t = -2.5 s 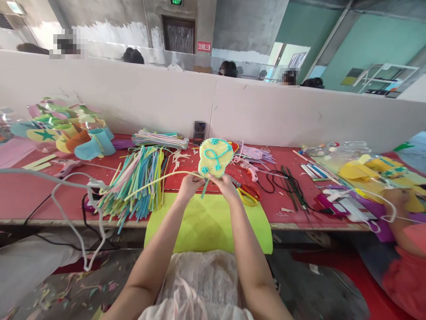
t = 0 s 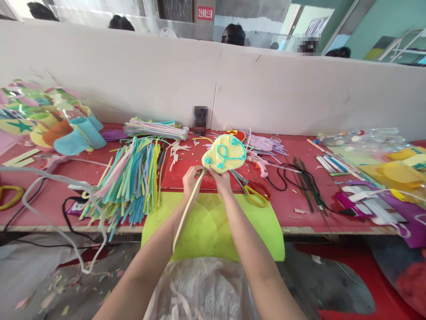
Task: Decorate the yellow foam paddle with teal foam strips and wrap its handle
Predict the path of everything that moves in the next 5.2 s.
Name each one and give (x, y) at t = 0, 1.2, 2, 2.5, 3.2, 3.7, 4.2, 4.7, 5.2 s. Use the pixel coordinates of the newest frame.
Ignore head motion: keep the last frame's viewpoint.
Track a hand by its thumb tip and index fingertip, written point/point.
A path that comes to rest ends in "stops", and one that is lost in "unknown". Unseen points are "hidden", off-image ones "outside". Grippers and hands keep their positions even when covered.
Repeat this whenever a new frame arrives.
long pale yellow strip: (187, 208) (186, 204) (186, 205) (184, 205) (185, 205) (180, 201) (182, 202) (183, 203) (162, 181)

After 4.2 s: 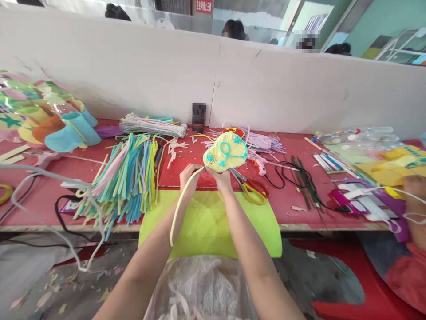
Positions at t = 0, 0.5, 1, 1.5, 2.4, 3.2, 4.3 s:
long pale yellow strip: (180, 200) (181, 201) (159, 179) hidden hidden (176, 172) (189, 203)
left hand: (204, 169)/(205, 169) (203, 170)/(206, 170) (204, 169)/(204, 168) (205, 172)/(206, 176) (205, 172)/(206, 176) (188, 162)/(192, 161) (215, 178)/(213, 182)

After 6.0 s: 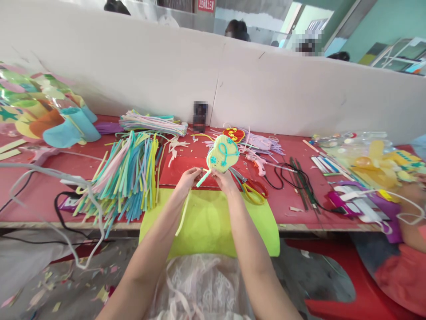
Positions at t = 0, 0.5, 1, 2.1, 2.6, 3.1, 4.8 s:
yellow paddle with teal decorations: (223, 155) (237, 152) (241, 156) (237, 154) hidden hidden hidden
long pale yellow strip: (186, 201) (211, 166) (208, 195) (210, 162) (220, 169) (218, 168) (222, 131)
left hand: (203, 170)/(203, 173) (213, 167)/(212, 170) (221, 171)/(218, 174) (211, 164)/(208, 165) (222, 170)/(222, 171) (217, 168)/(217, 173) (206, 161)/(208, 160)
right hand: (212, 170)/(212, 164) (217, 165)/(219, 160) (222, 163)/(223, 161) (219, 166)/(222, 158) unknown

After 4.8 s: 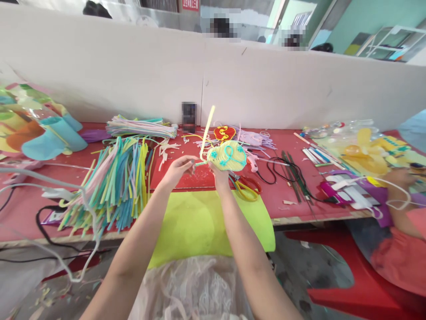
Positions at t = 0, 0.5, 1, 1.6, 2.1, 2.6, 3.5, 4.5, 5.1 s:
yellow paddle with teal decorations: hidden (220, 155) (218, 156) (217, 156) (222, 155) (224, 155) (227, 155) (238, 159) (223, 156)
long pale yellow strip: (207, 131) (195, 155) (176, 155) (176, 149) (172, 156) (186, 188) (170, 162) (197, 170) (182, 169)
left hand: (193, 163)/(196, 161) (198, 170)/(199, 166) (194, 165)/(195, 168) (194, 166)/(194, 168) (193, 166)/(194, 164) (202, 177)/(205, 175) (185, 156)/(183, 155) (198, 175)/(193, 173) (178, 167)/(178, 164)

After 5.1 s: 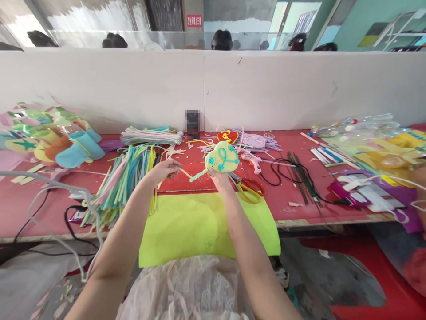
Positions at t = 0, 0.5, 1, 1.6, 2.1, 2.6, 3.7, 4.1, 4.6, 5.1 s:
yellow paddle with teal decorations: (222, 158) (225, 158) (228, 157) (228, 157) (230, 156) (223, 155) (213, 160) (210, 159) (211, 155) (209, 155)
long pale yellow strip: (184, 172) (195, 169) (189, 182) (194, 174) (190, 181) (191, 176) (200, 182) (199, 182) (204, 183) (202, 185)
left hand: (181, 170)/(181, 167) (190, 181)/(191, 178) (193, 190)/(193, 171) (190, 175)/(192, 177) (194, 177)/(194, 175) (192, 181)/(191, 182) (195, 193)/(197, 190) (194, 194)/(196, 192) (198, 194)/(200, 194) (199, 196)/(201, 195)

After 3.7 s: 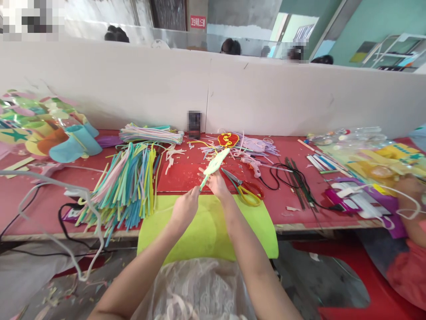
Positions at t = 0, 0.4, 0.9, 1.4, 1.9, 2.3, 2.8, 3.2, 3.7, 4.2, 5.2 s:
yellow paddle with teal decorations: (216, 162) (213, 161) (215, 157) (212, 157) (208, 157) (210, 158) (209, 158) (210, 156) (213, 156) (223, 156) (230, 151)
long pale yellow strip: (203, 183) (202, 183) (206, 184) (204, 187) (204, 187) (204, 187) (204, 187) (204, 186) (204, 185) (201, 181) (199, 162)
left hand: (198, 194)/(199, 192) (196, 196)/(198, 193) (200, 196)/(202, 196) (201, 197)/(202, 196) (201, 195)/(203, 198) (201, 195)/(203, 198) (201, 195)/(203, 198) (200, 195)/(202, 199) (200, 194)/(200, 190) (198, 190)/(199, 192) (198, 167)/(200, 169)
right hand: (214, 166)/(207, 168) (213, 168)/(209, 168) (213, 168)/(211, 164) (209, 172)/(210, 168) (214, 168)/(208, 165) (228, 163)/(211, 161) (224, 163)/(211, 161) (209, 171)/(210, 164) (211, 169)/(212, 163) (215, 167)/(223, 159) (217, 158)/(221, 153)

